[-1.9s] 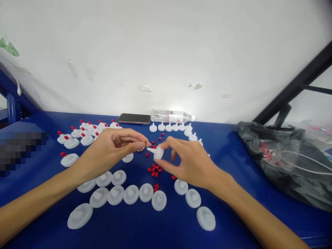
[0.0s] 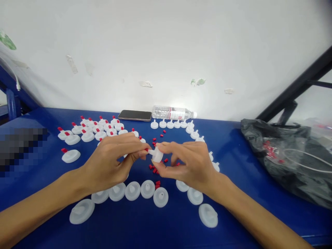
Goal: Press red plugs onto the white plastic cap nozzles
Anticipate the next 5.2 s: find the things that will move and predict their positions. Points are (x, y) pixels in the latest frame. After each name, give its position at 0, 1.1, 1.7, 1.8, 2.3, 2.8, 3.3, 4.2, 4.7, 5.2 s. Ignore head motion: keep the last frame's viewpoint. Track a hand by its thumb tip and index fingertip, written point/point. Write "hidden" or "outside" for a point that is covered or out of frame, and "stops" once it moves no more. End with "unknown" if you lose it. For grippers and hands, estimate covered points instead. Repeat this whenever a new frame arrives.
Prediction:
white plastic nozzle cap: (157, 154) (140, 156) stops
white plastic nozzle cap: (148, 189) (150, 186) (156, 155) (158, 151) (169, 138) (163, 142) (161, 144) (159, 148) (157, 145) (144, 166)
small red plug: hidden hidden hidden hidden (152, 166) (150, 159) (149, 143) (148, 145) (150, 142) (143, 158)
left hand: (144, 150)/(155, 152) (151, 182)/(145, 190) (148, 145)/(145, 153) (148, 142)/(146, 150) (147, 164)/(154, 167) (148, 158)/(150, 159) (149, 143)/(150, 143) (145, 144)/(149, 148) (147, 142)/(151, 143) (145, 157)/(144, 164)
right hand: (160, 156)/(161, 155) (174, 137)/(167, 125) (151, 167)/(153, 144) (156, 159)/(154, 144) (169, 145)/(166, 134) (165, 148)/(161, 136) (163, 149)/(159, 139) (160, 154)/(154, 144) (159, 152)/(155, 139) (171, 142)/(162, 139)

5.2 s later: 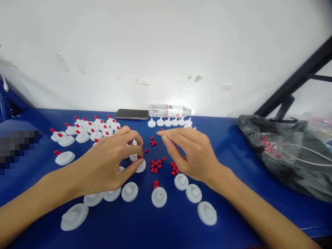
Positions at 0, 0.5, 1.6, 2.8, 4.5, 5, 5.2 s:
white plastic nozzle cap: (130, 192) (130, 192) (162, 141) (160, 146) (153, 156) stops
small red plug: hidden hidden (148, 151) (145, 143) (144, 152) hidden hidden
left hand: (142, 157)/(141, 163) (138, 180)/(123, 181) (147, 157)/(146, 162) (141, 147)/(146, 145) (138, 154)/(147, 158) unknown
right hand: (167, 140)/(158, 137) (166, 142)/(159, 140) (162, 147)/(165, 140) (159, 151)/(162, 143) (152, 160)/(155, 155) (151, 162)/(154, 152) (149, 161)/(154, 156)

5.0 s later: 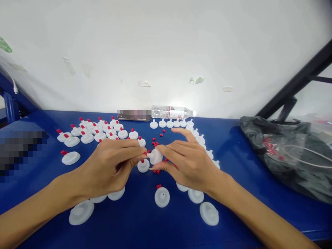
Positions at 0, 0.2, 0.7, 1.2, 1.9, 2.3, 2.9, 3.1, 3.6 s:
white plastic nozzle cap: (155, 156) (153, 157) (152, 159) (153, 140) (140, 129) (138, 130) (139, 135) stops
small red plug: hidden hidden hidden (143, 139) (132, 130) (131, 131) hidden hidden hidden
right hand: (154, 162)/(156, 153) (152, 162)/(157, 157) (149, 167)/(156, 159) (153, 152)/(156, 135) (169, 140)/(160, 137) (167, 143)/(158, 141) (166, 146)/(157, 146) stops

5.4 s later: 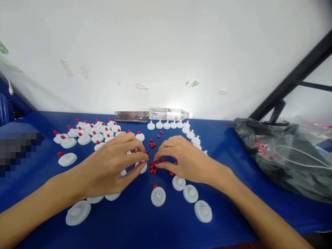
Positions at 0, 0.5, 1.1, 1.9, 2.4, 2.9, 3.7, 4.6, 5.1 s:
white plastic nozzle cap: (158, 196) (158, 196) (158, 196) (161, 206) (158, 162) (158, 166) (157, 158) (160, 150) (158, 153)
small red plug: (155, 186) (155, 186) hidden hidden hidden (151, 157) (154, 149) (147, 148) (144, 151)
left hand: (141, 161)/(147, 164) (153, 185)/(156, 188) (149, 184)/(152, 192) (143, 158)/(159, 155) (149, 151)/(150, 150) (150, 157)/(156, 158) (150, 154)/(154, 152) (143, 152)/(148, 149) (139, 151)/(149, 153)
right hand: (158, 166)/(155, 164) (163, 160)/(159, 163) (164, 159)/(158, 162) (164, 206)/(162, 210) (157, 157)/(158, 153) (150, 168)/(151, 149) (150, 170)/(151, 149) (157, 154)/(152, 150) (154, 160)/(151, 162)

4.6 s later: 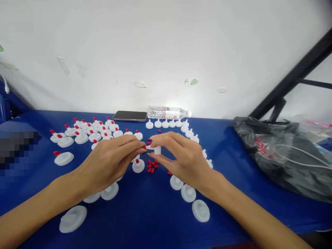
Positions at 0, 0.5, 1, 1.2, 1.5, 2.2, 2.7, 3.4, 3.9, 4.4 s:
white plastic nozzle cap: (156, 149) (153, 152) (152, 155) (150, 156) (143, 147) (107, 157) hidden hidden (118, 153) (118, 153)
white plastic nozzle cap: (117, 174) (117, 174) (117, 174) (117, 174) (117, 174) (117, 174) (119, 173) (150, 156) (163, 138) (160, 141)
small red plug: (145, 147) (141, 150) (139, 153) (138, 154) hidden hidden hidden hidden hidden hidden
left hand: (140, 151)/(146, 148) (135, 150)/(146, 152) (130, 151)/(144, 153) (130, 152)/(146, 155) (133, 141)/(138, 140) (115, 150)/(104, 156) (117, 170)/(114, 169) (140, 149)/(140, 149) (145, 172)/(152, 170) (143, 162)/(149, 161)
right hand: (154, 153)/(149, 149) (150, 159)/(148, 161) (141, 166)/(146, 156) (140, 166)/(145, 155) (144, 156)/(145, 144) (158, 142)/(156, 148) (155, 147)/(156, 153) (142, 163)/(145, 146) (157, 142)/(158, 135) (155, 145)/(154, 136)

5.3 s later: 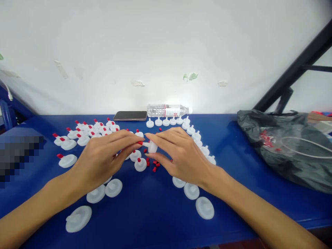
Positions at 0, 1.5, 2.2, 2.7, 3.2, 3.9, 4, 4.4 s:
white plastic nozzle cap: (152, 146) (126, 167) (125, 169) (125, 169) (125, 169) (125, 169) (125, 169) hidden
white plastic nozzle cap: (114, 188) (114, 188) (115, 186) (128, 165) (130, 156) (133, 147) (136, 149) (138, 153)
small red plug: (141, 143) hidden hidden hidden (123, 164) hidden hidden hidden
small red plug: hidden hidden hidden hidden hidden (155, 142) (155, 139) (148, 140)
left hand: (137, 146)/(143, 140) (126, 160)/(119, 166) (112, 180)/(113, 184) (135, 149)/(130, 159) unknown
right hand: (149, 154)/(146, 138) (162, 141)/(151, 136) (157, 165)/(158, 166) (159, 162)/(160, 164) (160, 168)/(161, 169) (160, 143)/(158, 144) (159, 141)/(157, 142) (151, 145)/(150, 146)

